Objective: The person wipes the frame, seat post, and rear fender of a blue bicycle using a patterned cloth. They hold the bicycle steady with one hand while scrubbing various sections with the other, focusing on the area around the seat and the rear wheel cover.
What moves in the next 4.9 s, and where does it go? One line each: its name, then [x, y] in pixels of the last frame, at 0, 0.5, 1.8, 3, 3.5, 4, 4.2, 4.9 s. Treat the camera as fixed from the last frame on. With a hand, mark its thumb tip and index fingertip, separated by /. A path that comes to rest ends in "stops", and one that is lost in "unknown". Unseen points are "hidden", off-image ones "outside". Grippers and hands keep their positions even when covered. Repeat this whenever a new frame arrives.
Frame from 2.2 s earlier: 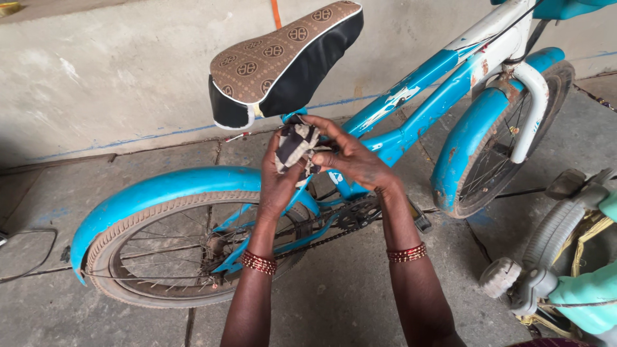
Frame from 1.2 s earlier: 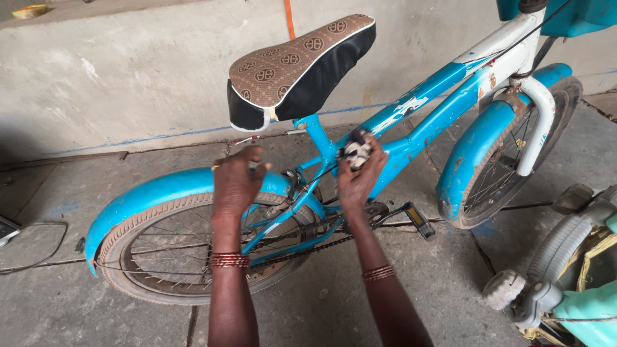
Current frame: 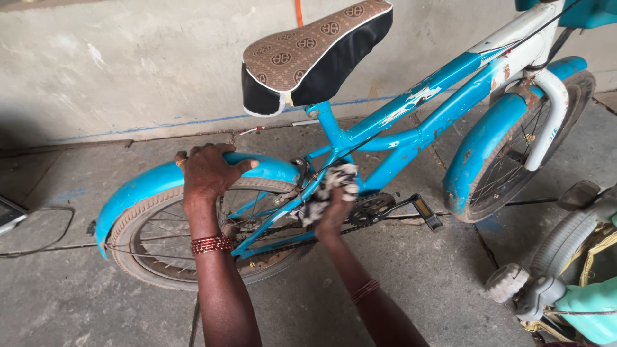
dark and cream patterned cloth: [331, 191] [391, 136] [390, 132] [331, 149] [342, 113] [351, 126] [402, 126] [331, 185]
left hand: [260, 167]/[237, 154] [261, 166]/[238, 141] [315, 172]/[312, 171] [315, 147]/[313, 132] [264, 144]/[260, 129] [201, 151]/[195, 146] [206, 150]/[204, 150] [216, 154]/[208, 153]
right hand: [336, 185]/[335, 181] [415, 133]/[409, 122] [428, 118]/[450, 94] [327, 162]/[328, 123] [337, 128]/[340, 94] [347, 135]/[356, 111] [400, 134]/[415, 119] [322, 187]/[336, 173]

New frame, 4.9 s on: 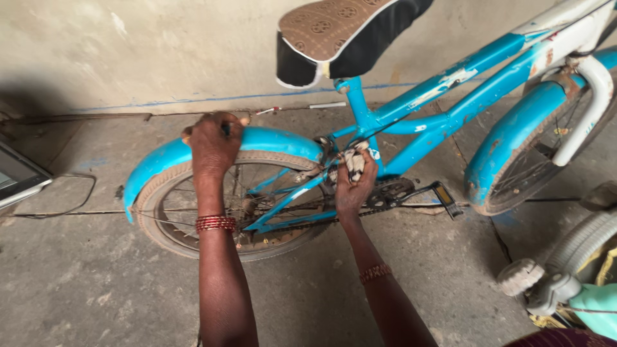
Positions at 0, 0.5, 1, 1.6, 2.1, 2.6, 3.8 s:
dark and cream patterned cloth: [352, 162] [359, 165] [312, 206] [324, 185] [263, 230] [301, 222] [383, 186]
left hand: [242, 122]/[234, 121] [262, 135]/[239, 123] [264, 136]/[242, 124] [264, 135]/[242, 124] [265, 136]/[245, 123] [260, 133]/[241, 121] [364, 142]/[345, 128]
right hand: [342, 163]/[358, 149] [353, 170]/[361, 159] [306, 205]/[314, 197] [316, 195]/[324, 182] [266, 242]/[263, 223] [304, 229]/[303, 217] [376, 191]/[375, 177]

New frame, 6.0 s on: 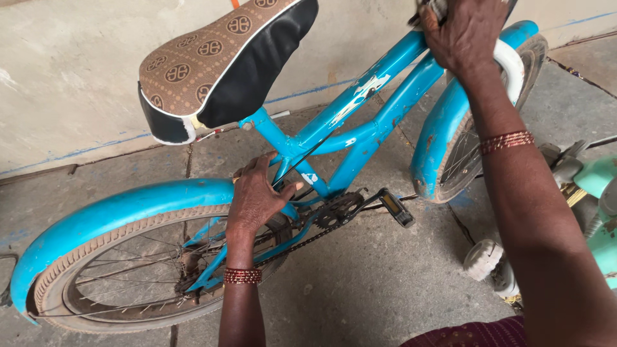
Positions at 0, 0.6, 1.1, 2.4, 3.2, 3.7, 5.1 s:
dark and cream patterned cloth: [427, 13] [305, 144] [432, 58] [314, 166] [339, 188] [393, 128] [358, 137]
left hand: [301, 188]/[274, 154] [303, 185]/[276, 154] [303, 185]/[275, 152] [305, 173]/[276, 154] [307, 177]/[276, 155] stops
right hand: [436, 17]/[443, 1] [328, 154]/[315, 142] [440, 74]/[447, 50] [325, 168]/[315, 162] [357, 187]/[341, 189] [403, 134]/[399, 120] [365, 144]/[361, 121]

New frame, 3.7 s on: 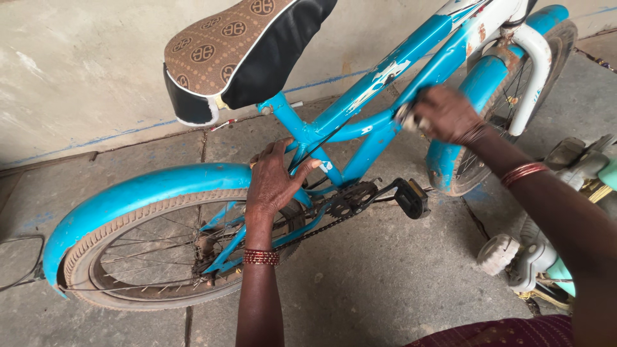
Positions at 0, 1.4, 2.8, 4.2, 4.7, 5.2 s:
dark and cream patterned cloth: [409, 117] [373, 126] [398, 107] outside [342, 98] [343, 111]
right hand: [420, 123]/[416, 109] [380, 133]/[377, 109] [403, 115]/[399, 89] outside/[471, 4] [330, 88]/[335, 75] [338, 129]/[324, 101]

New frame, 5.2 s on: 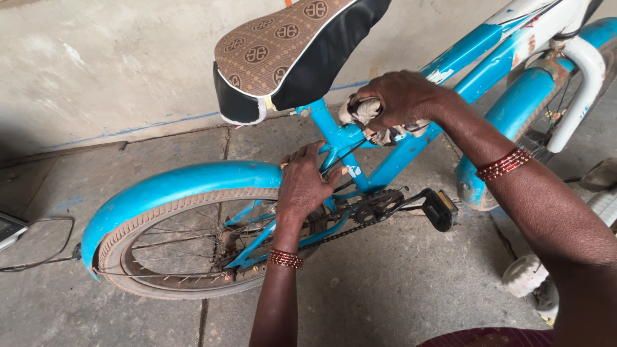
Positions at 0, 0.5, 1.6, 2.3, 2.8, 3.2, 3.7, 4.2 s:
dark and cream patterned cloth: [374, 118] [374, 74] [349, 121] [353, 126] [342, 118] [337, 127] [343, 118] [334, 109]
right hand: [368, 136]/[354, 107] [373, 83]/[365, 53] [343, 141]/[335, 109] [344, 126]/[334, 110] [331, 83]/[327, 86] [319, 91]/[328, 108] [334, 75]/[323, 90] [326, 75]/[311, 79]

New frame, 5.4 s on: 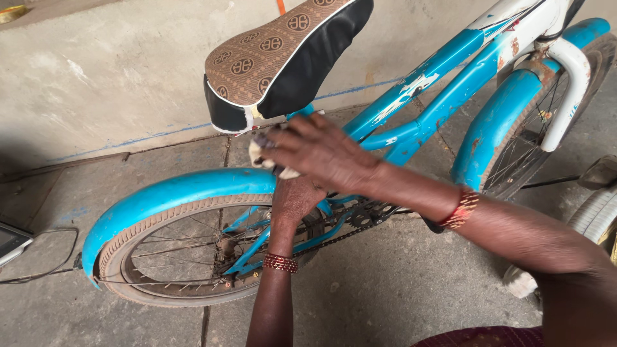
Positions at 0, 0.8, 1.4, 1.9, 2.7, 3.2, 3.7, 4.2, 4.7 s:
dark and cream patterned cloth: [270, 154] [324, 160] [381, 102] [430, 51] [341, 137] [342, 152] [389, 22] [311, 32] [232, 67]
left hand: [333, 183]/[321, 164] [332, 177]/[310, 153] [333, 178]/[311, 153] [333, 177]/[311, 152] [336, 176]/[312, 153] [335, 176]/[312, 152] [335, 176]/[310, 151] [332, 178]/[310, 153] [328, 175]/[316, 155]
right hand: [308, 165]/[267, 147] [349, 152]/[326, 148] [517, 15]/[503, 11] [439, 64]/[426, 55] [361, 154]/[338, 139] [364, 161]/[340, 156] [391, 9]/[395, 11] [308, 47]/[310, 17] [245, 88]/[226, 53]

